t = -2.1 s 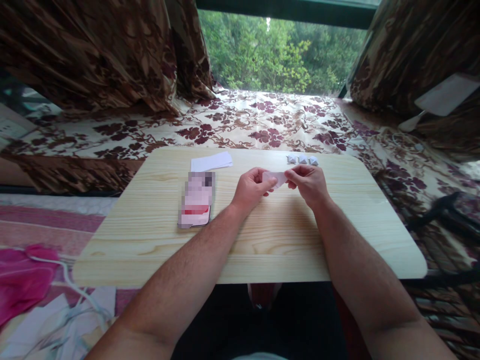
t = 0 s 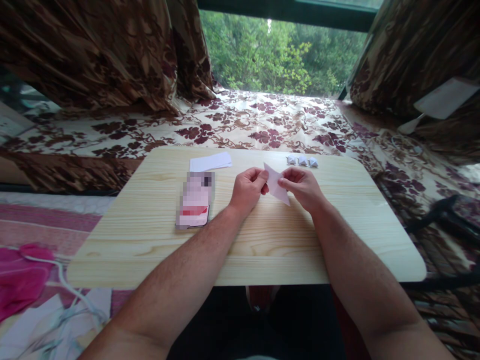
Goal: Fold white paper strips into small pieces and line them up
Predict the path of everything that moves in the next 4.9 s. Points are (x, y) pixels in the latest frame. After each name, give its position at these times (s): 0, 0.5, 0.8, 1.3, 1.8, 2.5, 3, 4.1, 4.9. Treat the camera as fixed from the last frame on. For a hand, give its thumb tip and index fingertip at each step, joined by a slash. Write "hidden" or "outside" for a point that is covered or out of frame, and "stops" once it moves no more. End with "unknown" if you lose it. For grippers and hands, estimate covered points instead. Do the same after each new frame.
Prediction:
left hand: (271, 171)/(268, 180) (270, 170)/(267, 181) (274, 174)/(273, 187) (273, 181)/(275, 178) (271, 182)/(273, 178) (269, 181)/(270, 176) (271, 178)/(268, 176) (272, 178)/(264, 167) (282, 185)/(275, 177)
right hand: (277, 181)/(282, 181) (277, 180)/(279, 183) (273, 182)/(279, 188) (277, 180)/(283, 185) (280, 179)/(278, 180) (282, 180)/(279, 176) (281, 182)/(280, 183) (276, 184)/(281, 187) (282, 172)/(286, 178)

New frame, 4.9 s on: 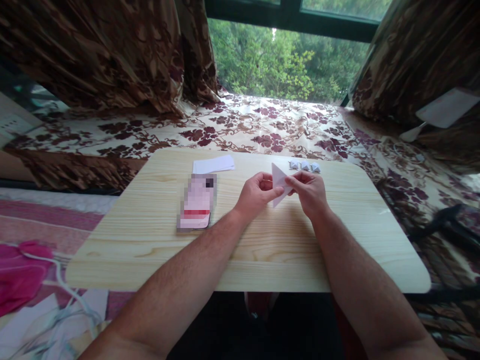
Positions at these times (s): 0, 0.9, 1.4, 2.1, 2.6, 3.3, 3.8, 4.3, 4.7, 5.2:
folded white paper strip: (280, 184) (279, 181) (279, 184) (277, 195) (275, 185) (275, 188) stops
left hand: (285, 190)/(278, 182) (274, 185)/(278, 178) (276, 183)/(276, 177) (281, 188)/(278, 183) (273, 181)/(269, 182) (271, 183)/(269, 186) (273, 184)/(270, 186) stops
right hand: (285, 177)/(289, 183) (289, 177)/(287, 172) (290, 176)/(287, 172) (291, 183)/(286, 177) (281, 181)/(285, 184) (280, 184)/(285, 187) (281, 182)/(284, 185) (281, 184)/(283, 185) stops

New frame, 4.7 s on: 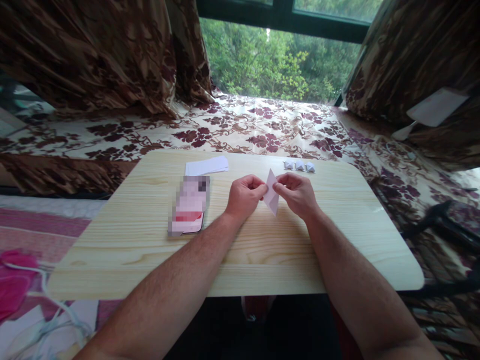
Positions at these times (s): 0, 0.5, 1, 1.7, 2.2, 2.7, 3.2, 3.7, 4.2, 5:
folded white paper strip: (271, 192) (271, 191) (271, 191) (271, 189) (271, 187) (268, 185) (266, 186) (268, 184) stops
left hand: (268, 187)/(265, 190) (267, 186)/(266, 190) (268, 182)/(266, 186) (269, 180)/(266, 185) (271, 180)/(267, 182) (267, 178)/(263, 180) (269, 182)/(268, 181) stops
right hand: (273, 185)/(275, 187) (274, 187)/(275, 189) (273, 187)/(274, 190) (273, 187)/(274, 188) (276, 187)/(275, 192) (277, 184)/(279, 176) (272, 187)/(269, 183) stops

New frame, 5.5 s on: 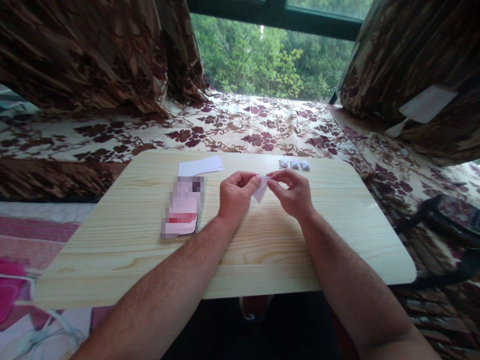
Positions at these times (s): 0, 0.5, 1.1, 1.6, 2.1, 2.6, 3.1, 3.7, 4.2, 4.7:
left hand: (263, 178)/(258, 178) (266, 180)/(262, 183) (264, 179)/(260, 182) (265, 180)/(261, 182) (265, 181)/(260, 181) (264, 181)/(259, 182) (264, 181)/(259, 183) (266, 183)/(261, 188) (266, 187)/(261, 194) (264, 186)/(260, 193)

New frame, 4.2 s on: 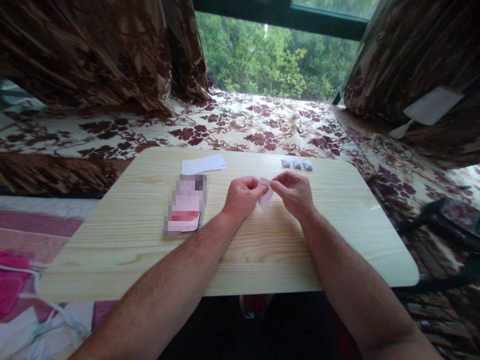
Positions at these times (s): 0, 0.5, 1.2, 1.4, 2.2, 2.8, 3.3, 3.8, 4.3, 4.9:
folded white paper strip: (265, 193) (264, 194) (264, 197) (264, 197) (264, 198) (265, 199) (260, 184) (258, 181) (266, 184) (264, 183)
left hand: (269, 186)/(264, 193) (267, 185)/(262, 192) (268, 184)/(263, 190) (267, 183)/(263, 188) (264, 183)/(262, 191) (268, 185)/(261, 194) (259, 175)/(254, 182) (260, 183)/(253, 167) (265, 184)/(261, 178) (264, 184)/(260, 178)
right hand: (271, 183)/(273, 185) (271, 184)/(272, 187) (270, 185)/(272, 188) (270, 186)/(272, 188) (270, 189)/(271, 190) (271, 188)/(272, 189) (270, 182)/(274, 175) (264, 187)/(266, 176) (271, 178)/(272, 181) (271, 181)/(276, 180)

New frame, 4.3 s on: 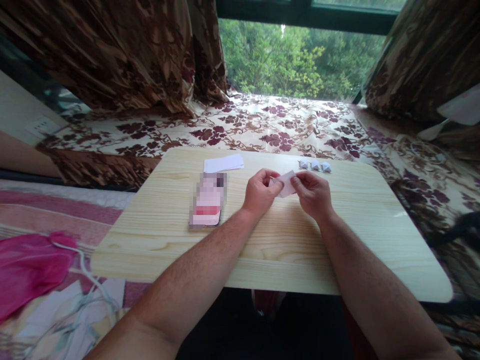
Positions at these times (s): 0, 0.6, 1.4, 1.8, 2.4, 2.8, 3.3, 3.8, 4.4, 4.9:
left hand: (284, 183)/(280, 178) (282, 183)/(279, 178) (282, 177)/(281, 181) (286, 181)/(282, 184) (283, 180)/(280, 184) stops
right hand: (291, 178)/(290, 181) (290, 180)/(295, 180) (295, 184)/(296, 179) (299, 177)/(304, 166) (289, 181)/(292, 178) (289, 183)/(291, 179) (290, 183)/(289, 181) stops

